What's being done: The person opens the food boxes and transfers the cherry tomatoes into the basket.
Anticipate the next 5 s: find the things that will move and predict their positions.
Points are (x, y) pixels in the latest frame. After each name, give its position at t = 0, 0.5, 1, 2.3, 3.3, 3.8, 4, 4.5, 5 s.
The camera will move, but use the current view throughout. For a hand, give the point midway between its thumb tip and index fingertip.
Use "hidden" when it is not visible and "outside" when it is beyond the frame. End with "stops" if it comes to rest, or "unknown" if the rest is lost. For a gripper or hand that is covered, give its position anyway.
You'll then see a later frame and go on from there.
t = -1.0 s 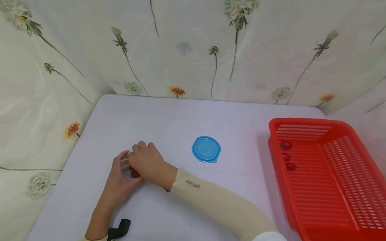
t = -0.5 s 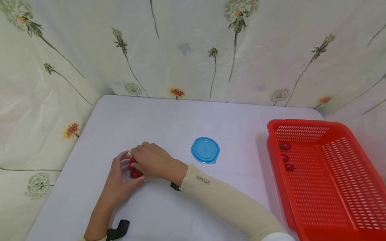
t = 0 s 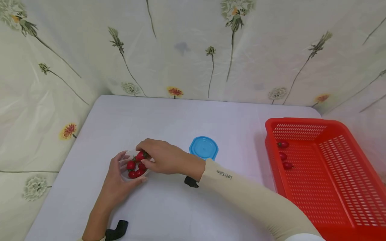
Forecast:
red cherry tomato: (140, 156) (173, 155) (208, 152) (293, 147) (294, 154) (292, 157) stops
right hand: (150, 156) (180, 155) (214, 155) (294, 148) (296, 155) (295, 158) (295, 158) (290, 141) (243, 141)

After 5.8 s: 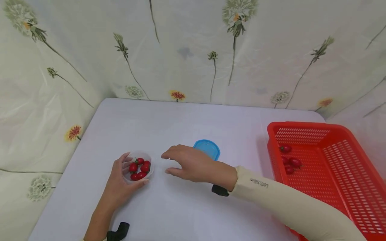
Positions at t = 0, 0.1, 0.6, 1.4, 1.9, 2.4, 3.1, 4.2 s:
red cherry tomato: (145, 168) (145, 168) (144, 168) (143, 167) (142, 167) (150, 166) (185, 160) (244, 155)
right hand: (173, 164) (165, 164) (151, 167) (151, 168) (150, 168) (158, 168) (192, 161) (246, 156)

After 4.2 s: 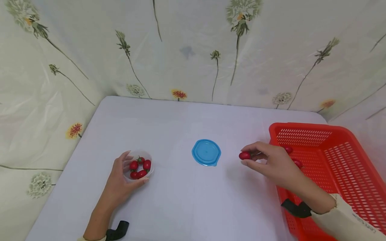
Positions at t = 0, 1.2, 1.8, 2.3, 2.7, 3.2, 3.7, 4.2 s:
red cherry tomato: (245, 155) (298, 161) (298, 165) (297, 166) stops
right hand: (247, 156) (298, 160) (300, 166) (299, 166) (299, 166) (302, 159) (292, 151) (261, 150)

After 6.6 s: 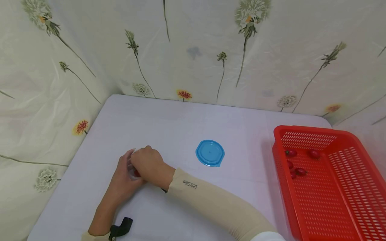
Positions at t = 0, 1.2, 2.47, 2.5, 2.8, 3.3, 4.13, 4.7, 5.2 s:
red cherry tomato: hidden (139, 166) (172, 167) (174, 167) (194, 163) (221, 160) (263, 160) (297, 164) (306, 175)
right hand: (148, 166) (151, 165) (181, 167) (182, 167) (202, 164) (227, 161) (267, 161) (299, 164) (308, 176)

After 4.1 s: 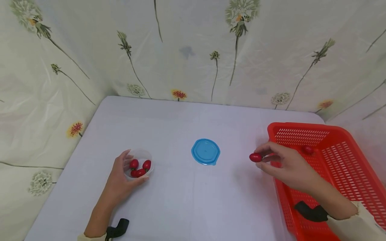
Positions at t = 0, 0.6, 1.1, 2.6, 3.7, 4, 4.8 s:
red cherry tomato: (256, 157) (289, 160) (299, 171) (307, 198) stops
right hand: (261, 158) (292, 161) (302, 172) (296, 167) (230, 154) (210, 158) (157, 163)

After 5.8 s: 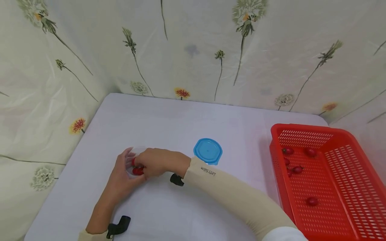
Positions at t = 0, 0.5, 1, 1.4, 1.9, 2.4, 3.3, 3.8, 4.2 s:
red cherry tomato: (136, 171) (137, 170) (139, 171) (139, 170) (138, 168) (162, 163) (215, 160) (242, 160) (269, 158)
right hand: (153, 171) (151, 171) (151, 171) (150, 171) (149, 169) (171, 164) (221, 161) (246, 162) (273, 158)

